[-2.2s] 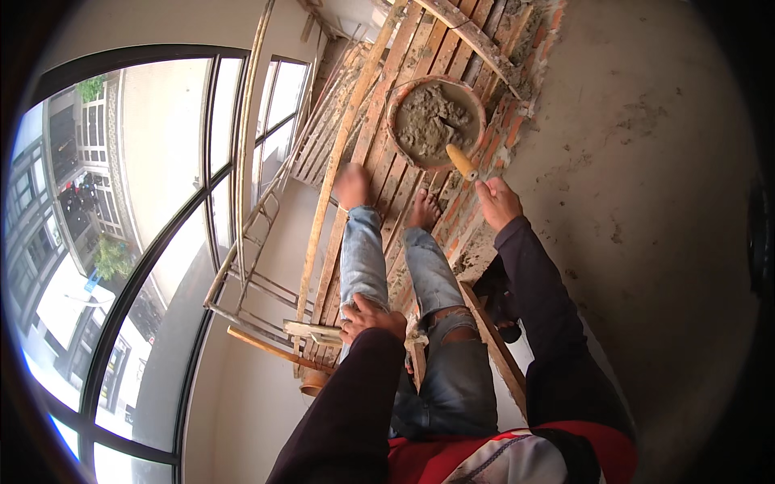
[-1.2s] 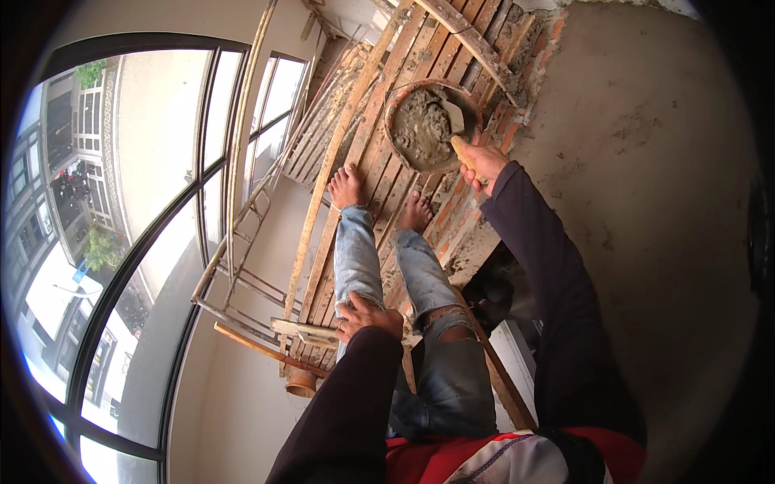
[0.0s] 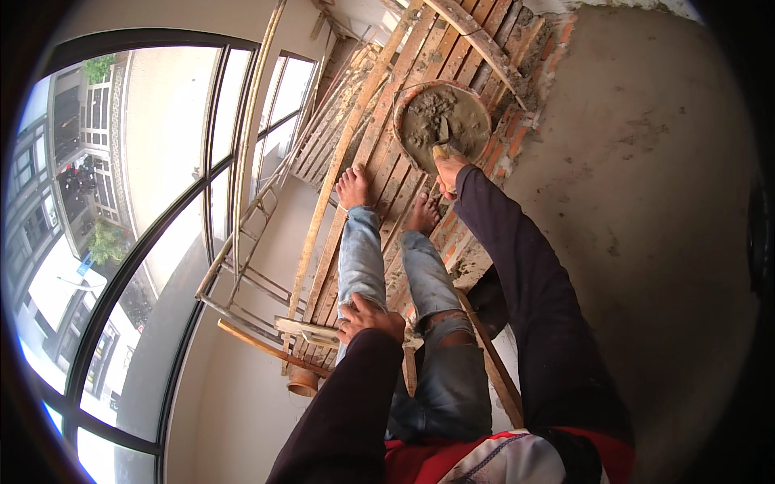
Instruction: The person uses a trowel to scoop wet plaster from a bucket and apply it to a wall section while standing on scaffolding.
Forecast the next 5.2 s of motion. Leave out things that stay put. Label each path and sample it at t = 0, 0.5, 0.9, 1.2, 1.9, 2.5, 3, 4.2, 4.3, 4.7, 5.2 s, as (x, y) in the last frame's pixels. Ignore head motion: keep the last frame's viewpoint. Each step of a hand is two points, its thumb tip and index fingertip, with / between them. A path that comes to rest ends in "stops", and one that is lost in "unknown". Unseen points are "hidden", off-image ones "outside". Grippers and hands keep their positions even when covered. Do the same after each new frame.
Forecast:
pointed steel trowel with wooden handle: (442, 140) (455, 143) (488, 148) (450, 150) (507, 167) (496, 176) (465, 180) (453, 153) (442, 147) (448, 158) (459, 159)
right hand: (433, 158)/(435, 175) (454, 165)/(460, 170) (488, 181)/(492, 187) (446, 179)/(452, 173) (511, 202)/(519, 203) (487, 199)/(488, 209) (469, 174)/(463, 192) (456, 170)/(464, 166) (448, 167)/(451, 165) (443, 179)/(449, 180) (464, 176)/(471, 174)

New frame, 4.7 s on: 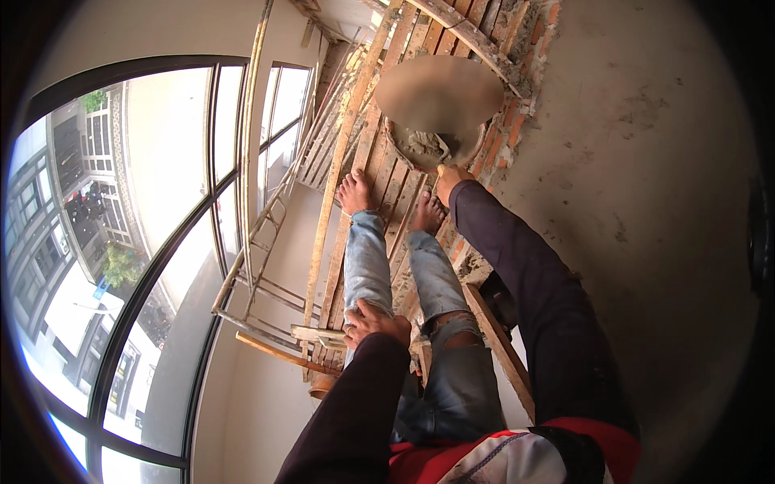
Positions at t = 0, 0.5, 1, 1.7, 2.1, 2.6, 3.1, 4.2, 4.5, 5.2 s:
pointed steel trowel with wooden handle: (444, 155) (456, 154) (488, 175) (467, 144) (441, 172) (450, 144) (474, 179) (460, 147) (467, 156) (467, 161)
right hand: (441, 177)/(448, 177) (462, 171)/(470, 169) (497, 187)/(501, 198) (491, 142)/(477, 154) (458, 165)/(453, 179) (478, 148)/(449, 153) (508, 202)/(499, 195) (467, 152)/(466, 159) (484, 195)/(491, 179) (485, 199)/(488, 179)

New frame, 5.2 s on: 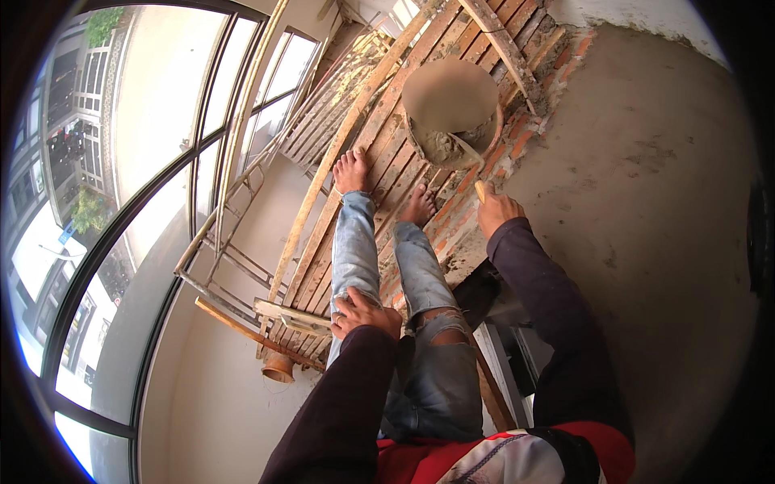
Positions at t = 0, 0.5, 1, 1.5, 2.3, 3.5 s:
pointed steel trowel with wooden handle: (477, 162) (478, 160) (461, 151) (480, 188) (470, 161) (454, 149)
right hand: (487, 203)/(493, 184) (506, 167)/(488, 175) (477, 148)/(464, 156) (498, 189)/(495, 200) (495, 173)/(480, 175) (451, 166)/(448, 163)

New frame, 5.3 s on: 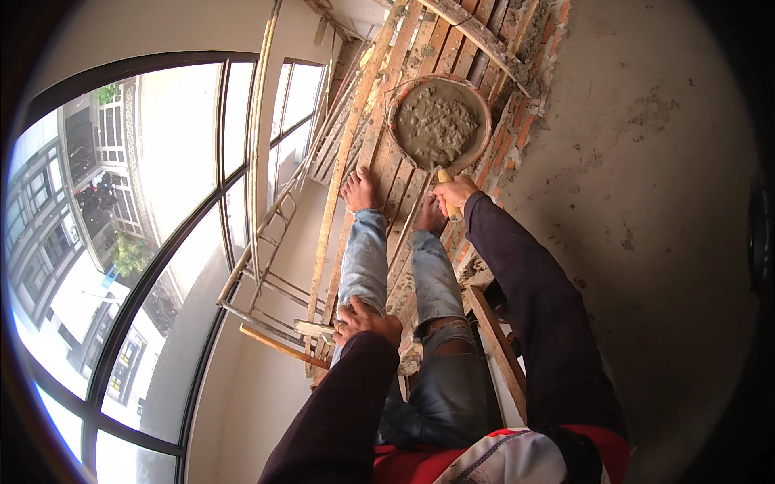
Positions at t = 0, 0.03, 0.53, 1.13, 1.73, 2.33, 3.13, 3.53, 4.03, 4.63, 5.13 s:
pointed steel trowel with wooden handle: (441, 173) (442, 173) (442, 163) (439, 164) (432, 164) (446, 163) (452, 135) (444, 146) (445, 171) (485, 142) (475, 162)
right hand: (433, 187)/(439, 195) (434, 188)/(440, 194) (441, 182)/(446, 181) (436, 180)/(441, 185) (430, 178)/(431, 183) (470, 186)/(461, 189) (456, 154)/(466, 149) (446, 164)/(449, 163) (456, 202)/(454, 200) (498, 201)/(506, 179) (476, 218)/(487, 198)

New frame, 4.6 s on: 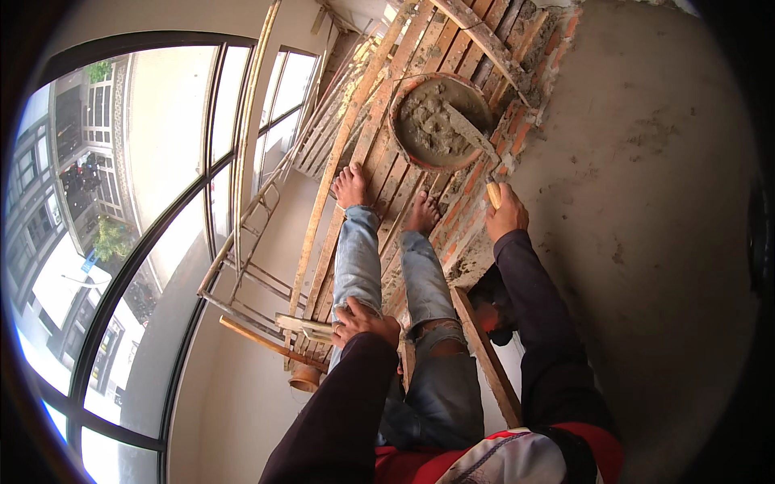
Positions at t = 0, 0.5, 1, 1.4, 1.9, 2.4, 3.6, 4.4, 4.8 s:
pointed steel trowel with wooden handle: (484, 148) (473, 166) (465, 161) (477, 162) (456, 165) (456, 142) (443, 159) (424, 210) (434, 206)
left hand: (382, 321)/(344, 301) (381, 321)/(345, 301) (378, 321)/(342, 299) (378, 320)/(342, 302) (376, 321)/(341, 300) (377, 323)/(342, 302) (379, 323)/(343, 301) (360, 317)/(327, 296) (346, 307)/(318, 286)
right hand: (493, 207)/(502, 185) (470, 222)/(481, 203) (464, 209)/(477, 194) (481, 222)/(491, 206) (484, 210)/(488, 200) (484, 177)/(487, 168) (463, 199)/(469, 187) (424, 251)/(426, 245) (460, 321)/(459, 329)

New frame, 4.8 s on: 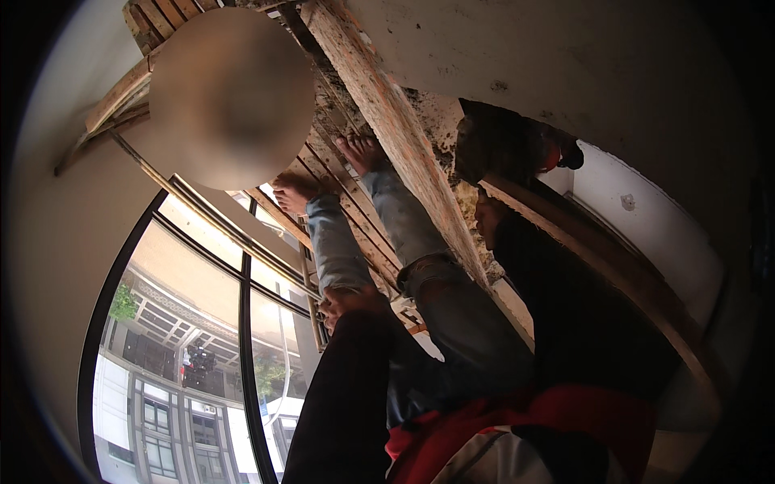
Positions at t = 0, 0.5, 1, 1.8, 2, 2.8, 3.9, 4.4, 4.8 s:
pointed steel trowel with wooden handle: (341, 147) (337, 137) (332, 124) (279, 66) (291, 84) (312, 76) (317, 125) (309, 116) (272, 140)
left hand: (359, 287)/(327, 291) (355, 290)/(325, 291) (370, 287)/(337, 292) (385, 280)/(347, 287) (386, 278)/(346, 286) (381, 278)/(342, 288) (353, 264)/(329, 268) (285, 186)/(273, 188) (374, 276)/(346, 282)
right hand: (475, 202)/(481, 210) (489, 178)/(496, 183) (370, 157)/(373, 144) (311, 76)/(318, 67) (329, 92)/(329, 80) (340, 106)/(350, 88) (332, 149)/(342, 146) (332, 137)/(343, 132) (313, 151)/(319, 153)

